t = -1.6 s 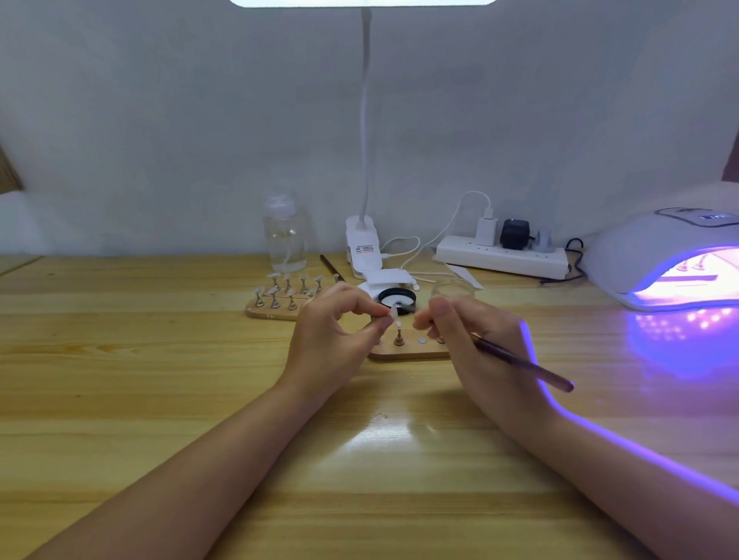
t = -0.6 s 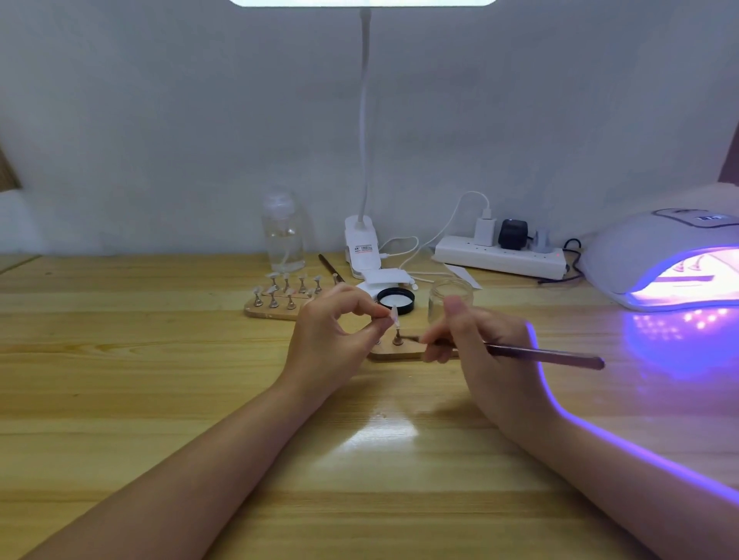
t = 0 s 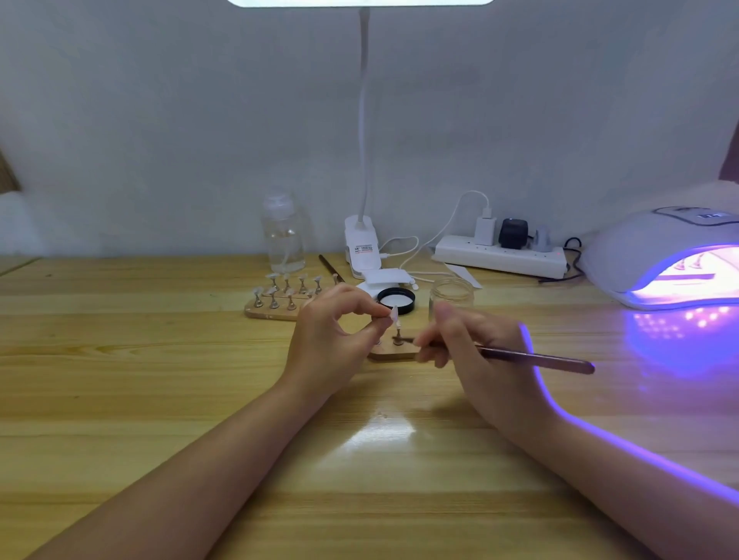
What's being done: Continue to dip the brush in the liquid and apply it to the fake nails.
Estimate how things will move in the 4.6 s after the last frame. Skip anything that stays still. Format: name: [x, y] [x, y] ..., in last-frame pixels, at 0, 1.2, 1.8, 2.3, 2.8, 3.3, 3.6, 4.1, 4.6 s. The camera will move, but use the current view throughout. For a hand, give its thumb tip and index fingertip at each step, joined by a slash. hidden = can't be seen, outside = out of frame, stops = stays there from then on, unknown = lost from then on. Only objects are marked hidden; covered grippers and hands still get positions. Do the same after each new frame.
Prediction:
brown-handled nail brush: [494, 353] [482, 350] [486, 346] [494, 340] [499, 346] [487, 347] [491, 347] [491, 341] [503, 341]
left hand: [393, 318]/[391, 312] [391, 312]/[400, 292] [387, 312]/[397, 298] [396, 315]/[401, 295] stops
right hand: [432, 300]/[411, 336] [428, 293]/[408, 326] [429, 291]/[406, 325] [441, 283]/[418, 314] [440, 296]/[415, 335] [439, 292]/[409, 330] [440, 293]/[414, 330] [440, 280]/[414, 320] [452, 279]/[419, 320]

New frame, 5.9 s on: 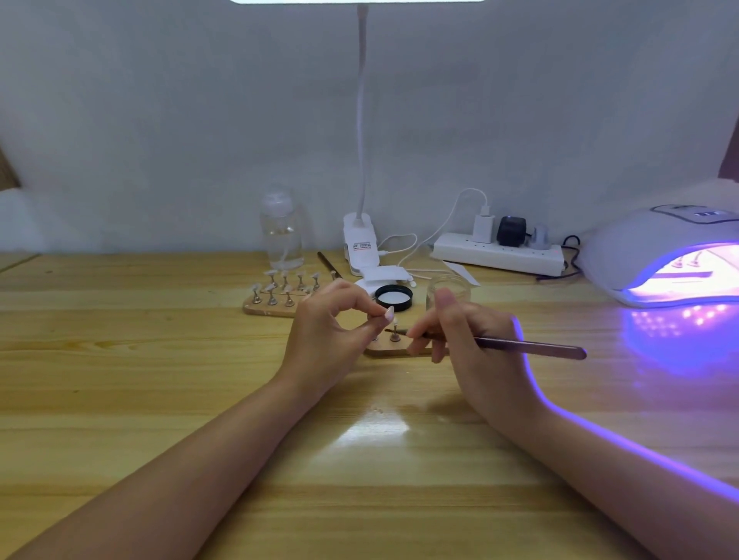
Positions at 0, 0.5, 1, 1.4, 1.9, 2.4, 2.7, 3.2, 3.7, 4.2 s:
brown-handled nail brush: [486, 342] [484, 344] [495, 336] [449, 345] [465, 339] [460, 344] [475, 338] [473, 346] [447, 363] [536, 246]
fake nail on small metal stand: [389, 314] [389, 314] [390, 313] [398, 314] [416, 316] [418, 329] stops
fake nail on small metal stand: [437, 331] [437, 331] [437, 331] [437, 331] [437, 331] [437, 331] [437, 331] [433, 327] [406, 320] [391, 302]
left hand: [391, 315]/[388, 310] [391, 317]/[385, 314] [394, 315]/[391, 309] [403, 319]/[407, 297] [409, 338]/[398, 279] [406, 347]/[390, 285] [403, 344]/[386, 284] [403, 345]/[387, 287] [418, 328]/[419, 312] [402, 312]/[402, 302]
right hand: [434, 291]/[403, 330] [427, 293]/[404, 328] [436, 279]/[420, 300] [389, 330]/[406, 290] [410, 313]/[421, 295] [411, 326]/[418, 307] [428, 325]/[437, 304] [425, 327]/[431, 311] [396, 328]/[407, 309] [480, 225]/[465, 252]

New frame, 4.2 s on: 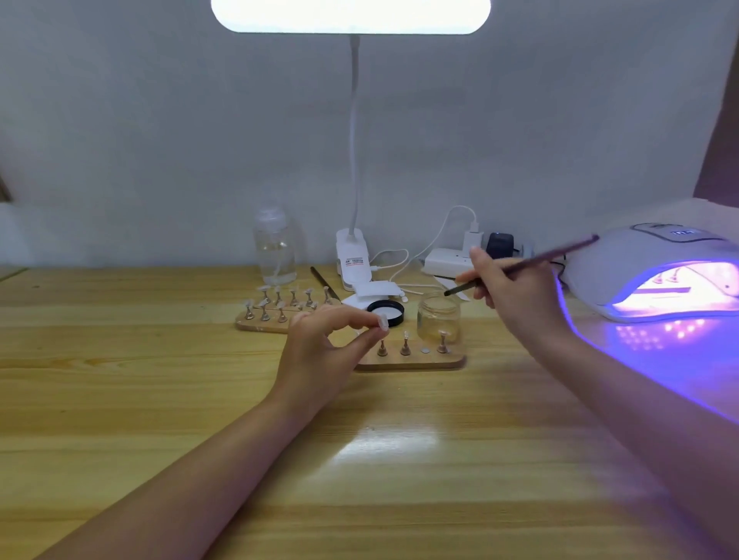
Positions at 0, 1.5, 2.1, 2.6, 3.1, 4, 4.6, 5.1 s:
brown-handled nail brush: [522, 266] [477, 337] [473, 346] [470, 344] [473, 343] [480, 333] [475, 349] [480, 341]
left hand: [393, 329]/[393, 320] [382, 330]/[385, 318] [382, 331]/[389, 316] [383, 334]/[391, 319] [382, 332]/[388, 318] [385, 331]/[389, 311] [381, 330]/[378, 325] [384, 330]/[380, 325]
right hand: [468, 244]/[454, 270] [427, 301]/[410, 316] [429, 296]/[406, 330] [425, 296]/[404, 325] [428, 296]/[404, 323] [441, 281]/[411, 329] [431, 295]/[400, 327] [442, 284]/[407, 321]

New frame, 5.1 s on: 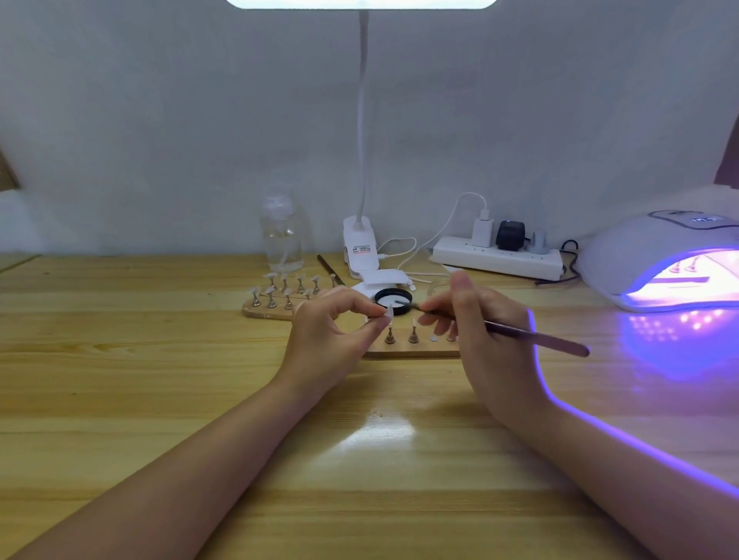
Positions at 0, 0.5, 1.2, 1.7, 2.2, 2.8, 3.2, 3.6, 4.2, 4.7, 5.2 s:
left hand: [393, 316]/[389, 311] [394, 316]/[391, 311] [392, 318]/[392, 311] [391, 316]/[391, 309] [390, 312]/[396, 290] [388, 321]/[396, 307] [390, 319]/[397, 308] [391, 319]/[398, 308] [389, 320]/[397, 311] [390, 320]/[398, 306] [395, 318]/[402, 302]
right hand: [453, 269]/[416, 307] [452, 278]/[413, 313] [448, 282]/[409, 319] [441, 284]/[407, 325] [442, 285]/[408, 318] [447, 281]/[411, 318] [456, 279]/[414, 311] [448, 282]/[411, 319] [459, 282]/[415, 327] [450, 282]/[412, 326] [442, 281]/[412, 326]

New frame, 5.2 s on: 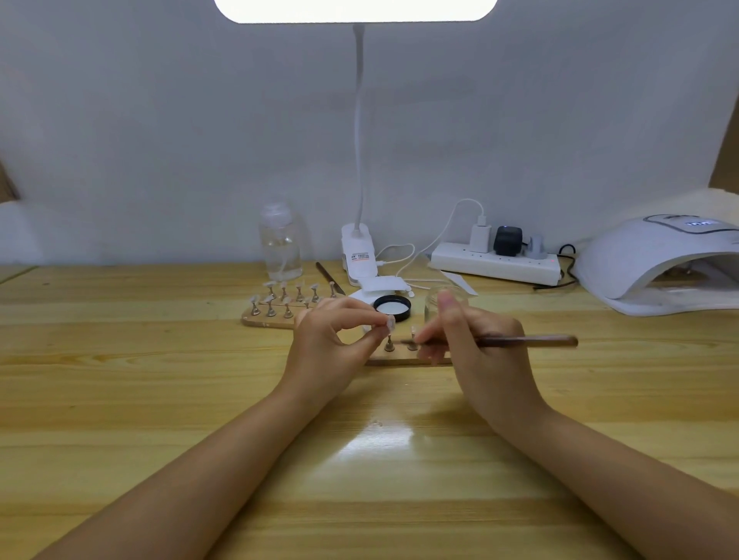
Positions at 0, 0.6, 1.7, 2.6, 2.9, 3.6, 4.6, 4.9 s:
brown-handled nail brush: [485, 341] [482, 345] [478, 356] [478, 344] [484, 343] [494, 337] [484, 350] [486, 349]
left hand: [394, 326]/[401, 311] [393, 327]/[398, 321] [391, 327]/[397, 317] [393, 328]/[399, 308] [393, 328]/[397, 309] [389, 326]/[390, 318] [386, 324]/[383, 322] [385, 324]/[382, 323]
right hand: [440, 290]/[411, 334] [431, 297]/[410, 338] [430, 305]/[408, 327] [429, 291]/[410, 324] [442, 287]/[413, 325] [459, 286]/[419, 324] [437, 301]/[405, 329] [440, 299]/[405, 332]

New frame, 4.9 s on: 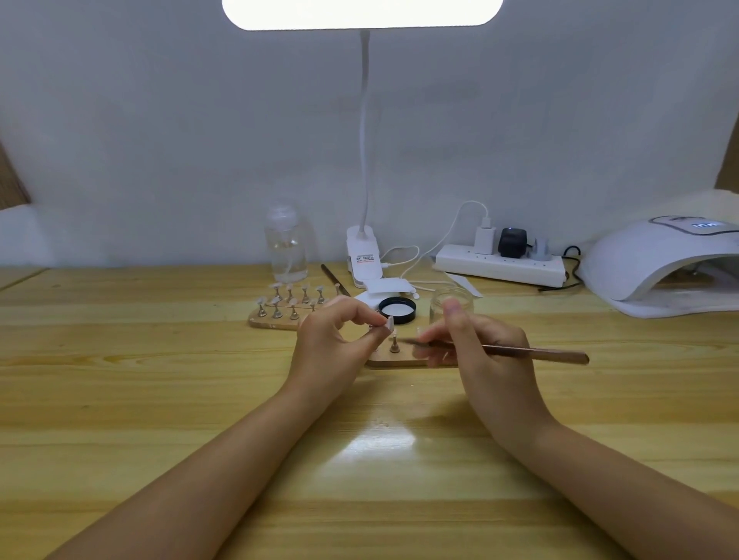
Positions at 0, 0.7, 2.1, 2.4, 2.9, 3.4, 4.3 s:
brown-handled nail brush: [492, 350] [485, 353] [494, 353] [491, 349] [503, 343] [489, 346] [464, 343]
left hand: [391, 325]/[388, 324] [392, 328]/[390, 326] [394, 330]/[403, 310] [396, 331]/[403, 313] [396, 332]/[406, 319] [397, 332]/[408, 324] [408, 336]/[409, 318]
right hand: [446, 301]/[411, 333] [447, 303]/[410, 332] [453, 300]/[415, 335] [450, 297]/[417, 331] [470, 290]/[431, 337] [447, 289]/[420, 333] [397, 338]/[416, 306]

